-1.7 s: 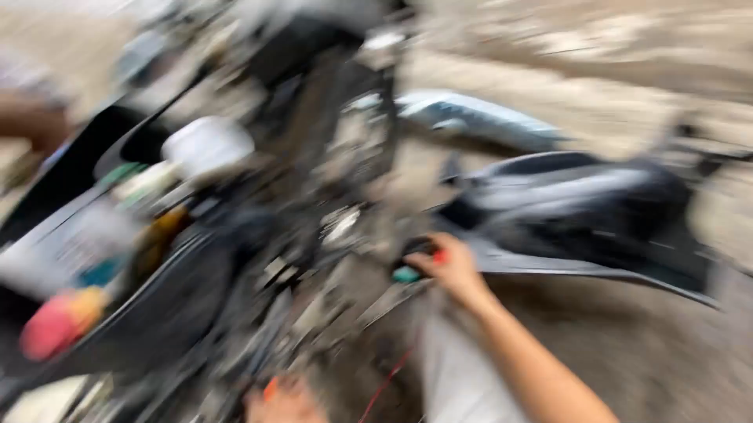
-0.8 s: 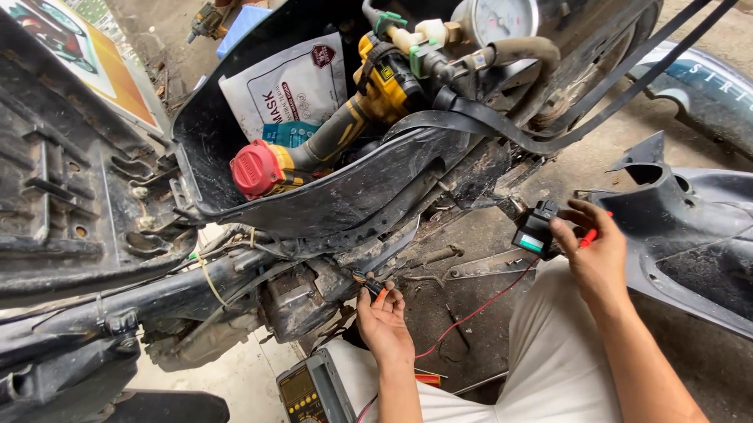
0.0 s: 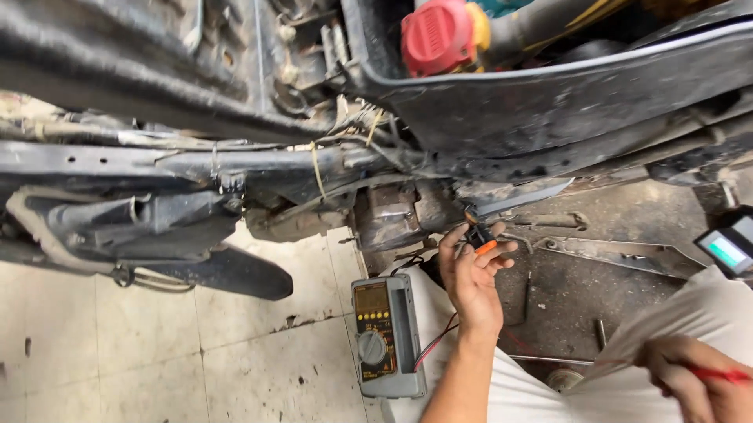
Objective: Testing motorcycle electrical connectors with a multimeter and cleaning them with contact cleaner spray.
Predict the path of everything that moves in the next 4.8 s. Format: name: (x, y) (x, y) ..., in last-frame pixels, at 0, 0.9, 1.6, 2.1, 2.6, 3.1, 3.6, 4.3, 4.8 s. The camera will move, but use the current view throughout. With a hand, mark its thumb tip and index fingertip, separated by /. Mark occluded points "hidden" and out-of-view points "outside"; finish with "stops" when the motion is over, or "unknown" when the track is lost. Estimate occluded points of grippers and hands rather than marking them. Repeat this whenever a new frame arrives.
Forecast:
red multimeter probe: (720, 376) (446, 235) (549, 217) (573, 247) (547, 265) (534, 268) (512, 262) hidden hidden
black wiring harness connector: (478, 236) hidden (466, 242) (471, 238) (485, 235) (476, 241) (462, 245) stops
orange connector cap: (486, 248) hidden (470, 255) (478, 250) (495, 246) (482, 253) (462, 259) stops
left hand: (469, 251)/(467, 232) (455, 238)/(467, 229) (449, 245)/(457, 232) (454, 249)/(462, 234) (475, 247)/(469, 238) (461, 243)/(465, 238) (445, 242)/(456, 240) (444, 240)/(458, 236) (445, 250)/(449, 236)
right hand: (638, 340)/(624, 340) (436, 253)/(465, 220) (541, 225)/(544, 237) (569, 264)/(577, 224) (510, 265)/(521, 238) (492, 267)/(501, 250) (519, 274)/(508, 239) (515, 277)/(486, 253) (511, 273)/(486, 252)

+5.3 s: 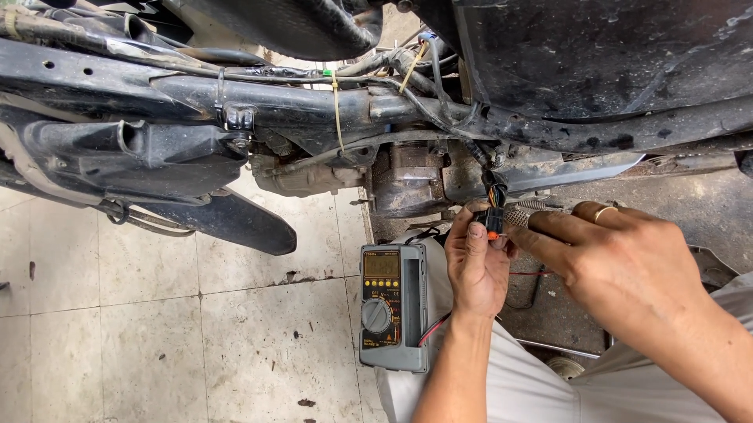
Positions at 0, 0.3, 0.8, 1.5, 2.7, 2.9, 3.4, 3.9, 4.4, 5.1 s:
left hand: (476, 229)/(479, 211) (479, 231)/(476, 214) (482, 229)/(487, 213) (480, 227)/(486, 214) (518, 234)/(497, 214) (513, 236)/(496, 214) (514, 242)/(500, 215) (521, 239)/(501, 210) stops
right hand: (567, 257)/(523, 231) (561, 265)/(521, 237) (571, 271)/(529, 239) (569, 259)/(526, 230) (552, 258)/(520, 241) (552, 258)/(521, 238) (573, 242)/(525, 230) (567, 265)/(522, 242) (577, 248)/(526, 230) (573, 244)/(525, 233)

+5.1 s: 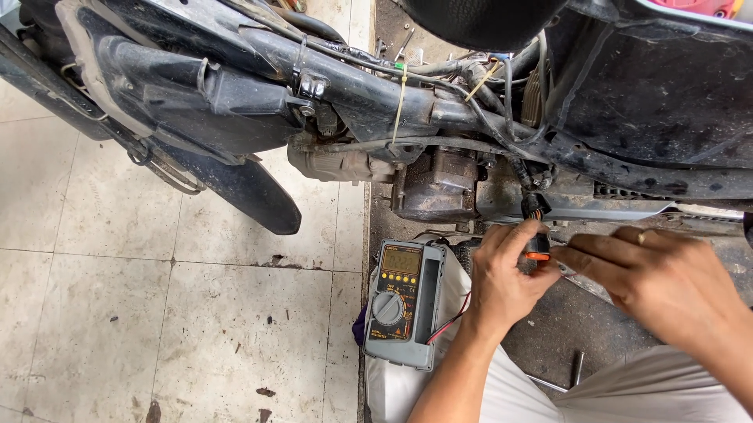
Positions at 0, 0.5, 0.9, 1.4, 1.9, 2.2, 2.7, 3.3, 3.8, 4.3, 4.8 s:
red multimeter probe: hidden hidden hidden hidden (599, 283) (583, 299) (631, 325) (680, 314) outside outside outside
black wiring harness connector: (539, 243) (547, 242) (549, 242) (547, 237) (561, 236) (561, 236) (564, 238) (554, 237) (549, 240) stops
orange connector cap: (538, 256) (546, 256) (547, 255) (545, 256) (567, 252) (569, 251) (599, 274) (625, 286) outside outside outside
left hand: (553, 260)/(542, 226) (560, 255)/(556, 225) (559, 249)/(557, 222) (552, 248)/(557, 222) (564, 257)/(559, 220) (561, 259)/(565, 222) (574, 255)/(563, 222) (568, 262)/(559, 226) (565, 260)/(550, 226) (560, 260)/(544, 223) (560, 260)/(543, 223)
right hand: (599, 271)/(558, 253) (595, 262)/(571, 255) (578, 282)/(580, 270) (581, 258)/(581, 259) (560, 283)/(580, 248) (587, 261)/(582, 246) (596, 280)/(608, 269) (618, 300)/(614, 274) outside outside outside

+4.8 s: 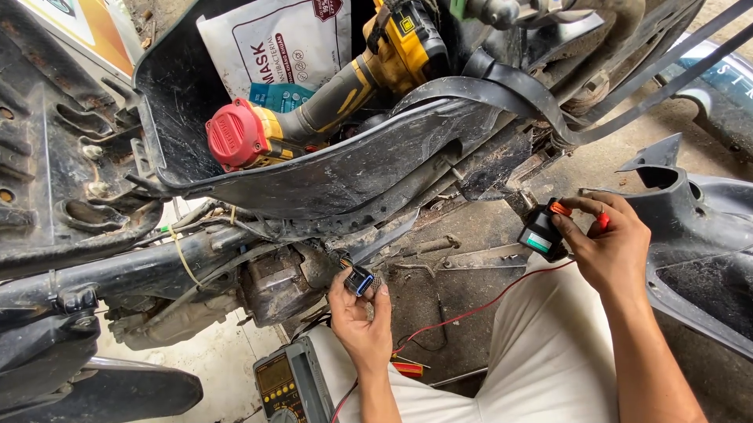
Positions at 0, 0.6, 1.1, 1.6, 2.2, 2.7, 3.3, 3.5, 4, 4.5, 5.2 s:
red multimeter probe: (600, 223) (535, 264) (473, 299) (473, 301) (435, 299) (400, 293) (399, 296) (400, 298) (417, 299) (410, 279) (410, 278)
black wiring harness connector: (359, 281) (363, 281) (359, 281) (356, 282) (352, 285) (346, 289) (345, 292) (347, 294) (351, 289) (364, 285) (364, 284)
left hand: (382, 289)/(351, 272) (375, 288)/(354, 272) (371, 288)/(352, 270) (368, 287)/(351, 271) (362, 289)/(349, 274) (353, 293)/(342, 277) (351, 299)/(341, 280) (353, 300)/(341, 281) (359, 299)/(346, 280) (365, 297)/(340, 285) (364, 297)/(339, 284)
right hand: (555, 216)/(564, 202) (520, 274)/(527, 228) (473, 301)/(457, 290) (471, 312)/(472, 285) (410, 304)/(408, 288) (371, 303)/(371, 281) (371, 307)/(373, 286) (372, 305)/(374, 286) (394, 292)/(393, 275) (381, 290)/(385, 260) (383, 292)/(386, 265)

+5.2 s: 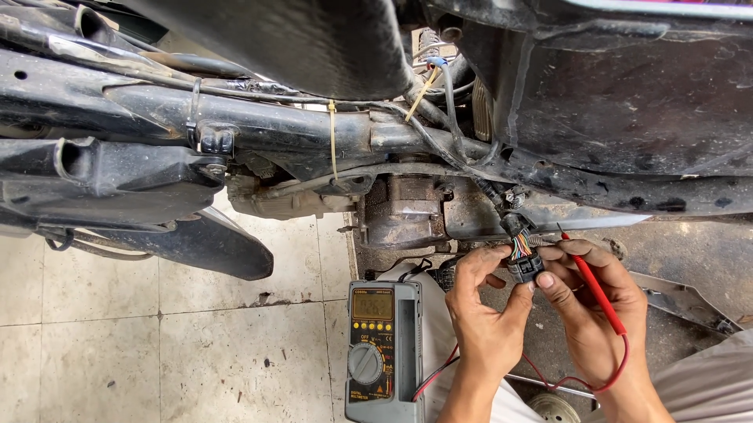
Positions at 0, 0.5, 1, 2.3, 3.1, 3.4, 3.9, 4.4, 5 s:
red multimeter probe: (594, 287) (598, 292) (606, 292) (598, 271) (616, 297) (663, 345) (639, 355) (629, 362) (612, 363)
left hand: (524, 283)/(502, 253) (527, 287)/(495, 257) (523, 284)/(501, 251) (516, 255)/(513, 249) (517, 288)/(510, 252) (521, 294)/(509, 254) (521, 289)/(512, 251) (524, 291)/(520, 257) (532, 294)/(524, 261)
right hand: (541, 285)/(562, 254) (538, 291)/(564, 259) (543, 291)/(571, 255) (550, 285)/(559, 245) (569, 289)/(576, 245) (609, 321)/(605, 288) (584, 334)/(595, 323) (576, 335)/(587, 323) (564, 331)/(570, 322)

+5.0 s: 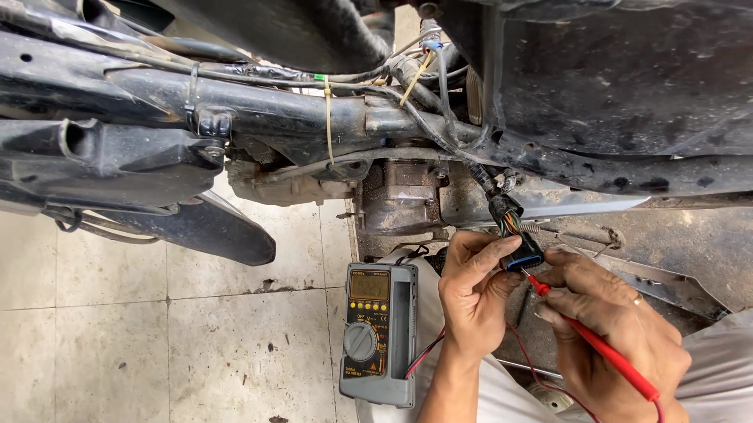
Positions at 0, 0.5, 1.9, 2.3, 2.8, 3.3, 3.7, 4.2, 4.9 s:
red multimeter probe: (592, 337) (608, 347) (607, 343) (597, 341) (586, 347) (563, 347) (550, 337) (560, 335) (522, 333)
black wiring harness connector: (521, 253) (517, 253) (518, 252) (520, 253) (521, 252) (513, 248) (508, 243) (514, 244) (499, 241)
black multimeter probe: (522, 307) (522, 307) (522, 307) (522, 307) (522, 307) (522, 307) (522, 307) (537, 290) (565, 258)
left hand: (519, 273)/(513, 240) (513, 275)/(510, 241) (515, 276)/(511, 240) (516, 276)/(513, 241) (525, 284)/(535, 269) (526, 279)/(533, 276) (510, 269)/(522, 272) (513, 262)/(528, 272) (488, 261)/(504, 271)
right hand: (548, 307)/(554, 299) (559, 317)/(567, 303) (550, 313)/(559, 302) (549, 309)/(553, 300) (542, 314)/(549, 303) (554, 297)/(552, 280) (544, 297)/(543, 302) (519, 308)/(526, 307) (561, 259)/(556, 238)

